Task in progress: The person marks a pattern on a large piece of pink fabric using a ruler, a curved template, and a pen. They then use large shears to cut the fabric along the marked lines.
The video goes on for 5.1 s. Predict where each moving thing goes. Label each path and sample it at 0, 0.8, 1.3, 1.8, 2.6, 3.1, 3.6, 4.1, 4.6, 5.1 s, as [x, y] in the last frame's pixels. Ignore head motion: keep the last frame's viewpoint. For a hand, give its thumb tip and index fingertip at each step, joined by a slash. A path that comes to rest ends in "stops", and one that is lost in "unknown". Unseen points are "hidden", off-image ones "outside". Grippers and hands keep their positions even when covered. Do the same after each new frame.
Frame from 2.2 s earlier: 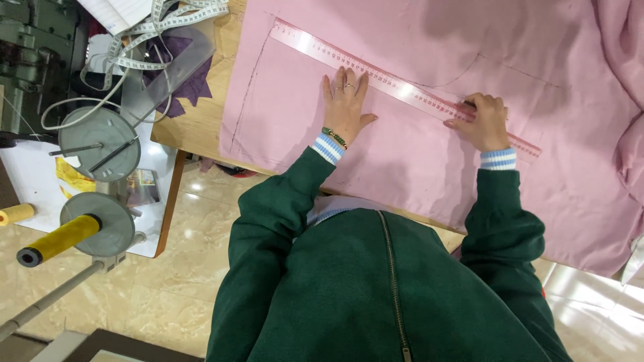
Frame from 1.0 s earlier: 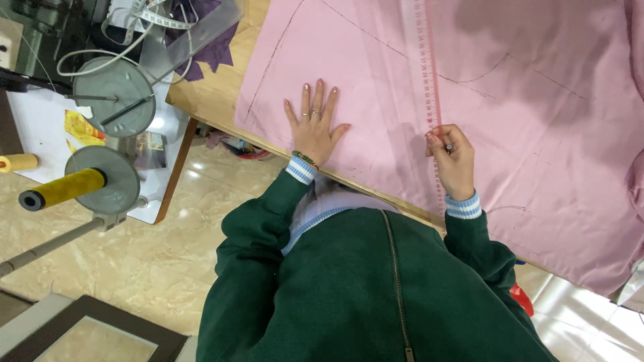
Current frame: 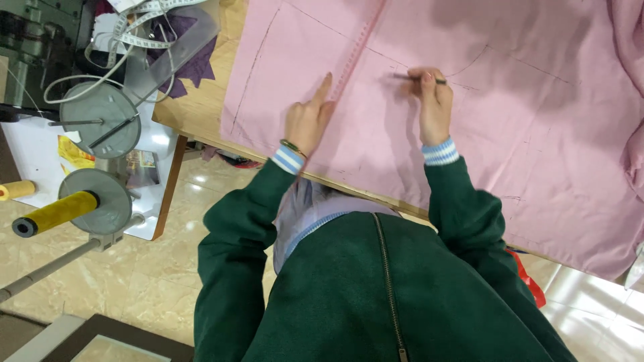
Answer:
clear ruler with red markings: [344, 74] [346, 70] [346, 71] [345, 70] [357, 77] [369, 76] [369, 76] [367, 74] [375, 70] [334, 92]
black pen: [420, 78] [386, 50] [383, 51] [382, 47] [410, 63] [394, 55] [388, 54] [391, 57] hidden hidden
left hand: [332, 103]/[328, 75] [333, 100]/[330, 76] [332, 102]/[329, 78] [333, 101]/[329, 78] [338, 5]/[339, 16] [351, 29]/[350, 21] [341, 34]/[349, 24] [340, 36]/[348, 26] [364, 69]/[360, 59] [328, 135]/[312, 111]
right hand: [427, 72]/[408, 76] [389, 47]/[378, 43] [382, 49]/[374, 45] [386, 45]/[375, 42] [416, 59]/[404, 57] [397, 54]/[390, 48] [389, 53]/[381, 49] [394, 49]/[385, 55] [377, 164]/[399, 128] [388, 172]/[394, 146]

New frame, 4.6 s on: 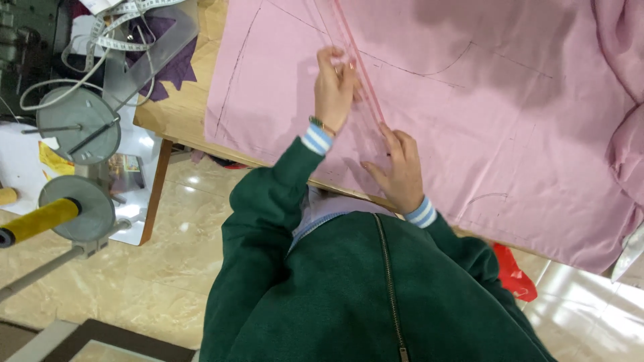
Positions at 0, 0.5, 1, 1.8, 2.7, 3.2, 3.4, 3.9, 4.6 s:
clear ruler with red markings: [357, 65] [318, 88] [308, 97] [349, 144] [510, 239] [477, 192] [468, 186] [513, 201] [429, 179]
left hand: [347, 65]/[343, 55] [314, 132]/[297, 109] [244, 149]/[213, 127] [300, 187]/[295, 154] [388, 209]/[393, 176] [408, 213]/[414, 184] [407, 213]/[411, 184] [421, 218]/[424, 191] [437, 188]/[445, 185]
right hand: [362, 161]/[383, 124] [374, 169]/[379, 142] [357, 192]/[364, 170] [340, 232]/[355, 219] [458, 294]/[481, 295] [443, 255]/[467, 250] [444, 251]/[466, 244] [470, 257]/[498, 255] [445, 226]/[465, 214]

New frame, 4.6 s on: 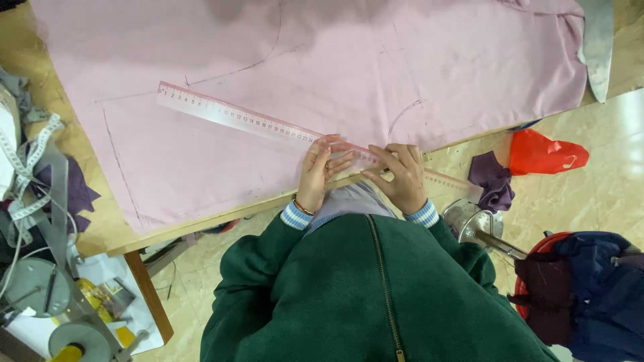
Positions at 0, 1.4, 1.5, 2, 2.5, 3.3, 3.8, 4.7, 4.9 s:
clear ruler with red markings: [317, 141] outside outside outside outside outside outside outside outside
left hand: [326, 144]/[338, 135] [402, 123]/[392, 111] [403, 121]/[392, 110] [406, 118]/[394, 106] [406, 116]/[395, 105] [408, 114]/[396, 103] [408, 114]/[397, 103] [409, 118]/[398, 107] [385, 123]/[378, 110]
right hand: [364, 169]/[371, 147] outside outside outside outside outside outside outside outside

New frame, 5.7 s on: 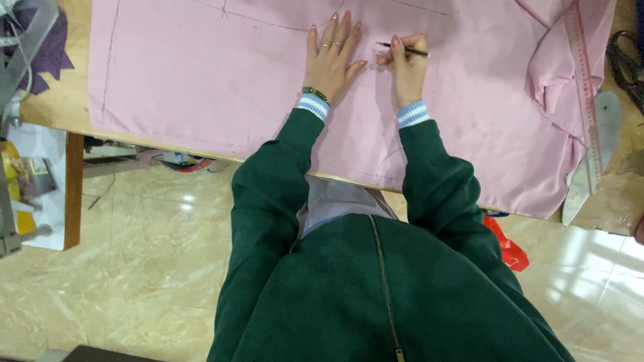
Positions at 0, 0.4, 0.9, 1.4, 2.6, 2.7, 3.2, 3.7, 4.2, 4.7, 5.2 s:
black pen: [404, 48] [392, 34] [397, 31] [397, 32] [496, 184] [530, 183] [633, 185] [639, 188] outside stops
left hand: [367, 62]/[360, 22] [370, 64]/[365, 26] [369, 64]/[364, 26] [369, 64]/[364, 26] [400, 172]/[403, 140] [405, 177]/[405, 143] [436, 195]/[436, 161] [439, 198]/[441, 166] [438, 199]/[436, 167] [418, 203]/[408, 174] [412, 208]/[398, 181]
right hand: [395, 37]/[399, 45] [382, 24]/[387, 35] [388, 20]/[393, 32] [390, 20]/[393, 32] [499, 185]/[502, 167] [531, 186]/[537, 169] [619, 191]/[635, 186] [632, 170]/outside [626, 147]/outside [632, 100]/outside [633, 104]/outside

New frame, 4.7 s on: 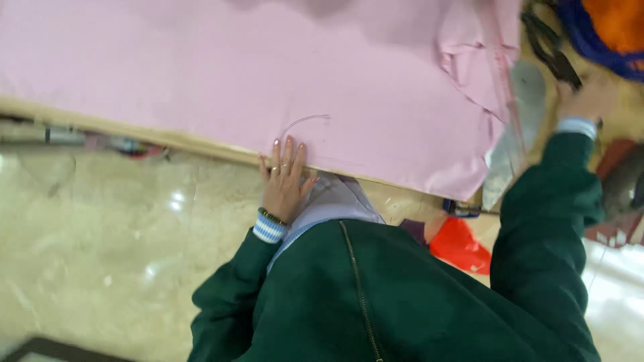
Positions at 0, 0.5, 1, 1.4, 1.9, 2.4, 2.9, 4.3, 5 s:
large black tailor's shears: [555, 58] [555, 58] [555, 58] [570, 76] [599, 124] [428, 198] [320, 160] [265, 246] [254, 243]
left hand: [318, 176]/[303, 144] [316, 184]/[293, 151] [316, 188]/[295, 153] [317, 188]/[303, 153] [319, 183]/[317, 157] [346, 193]/[375, 186] [302, 174]/[307, 188] [255, 191]/[272, 164] [269, 178]/[283, 144]
right hand: [560, 79]/[587, 76] [561, 83]/[577, 97] unknown

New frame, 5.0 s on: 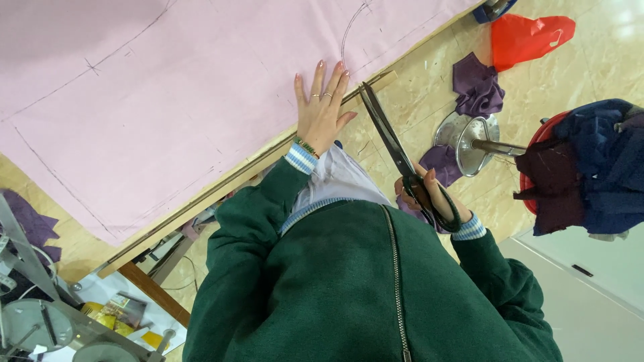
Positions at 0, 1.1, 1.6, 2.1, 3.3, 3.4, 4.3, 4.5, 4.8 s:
large black tailor's shears: [404, 166] [401, 157] [353, 126] [293, 98] [290, 90] [291, 89] [282, 95] stops
left hand: [358, 112]/[347, 70] [356, 131]/[354, 91] [360, 145]/[367, 116] [278, 91]/[309, 97] [274, 88]/[301, 87] [274, 86]/[301, 87] [270, 90]/[296, 93] [268, 88]/[294, 92] [267, 85]/[292, 89]
right hand: [429, 172]/[390, 155] [418, 167]/[395, 147] [352, 184]/[357, 119] outside [431, 20]/outside [415, 60]/[421, 29] [393, 83]/[401, 57] stops

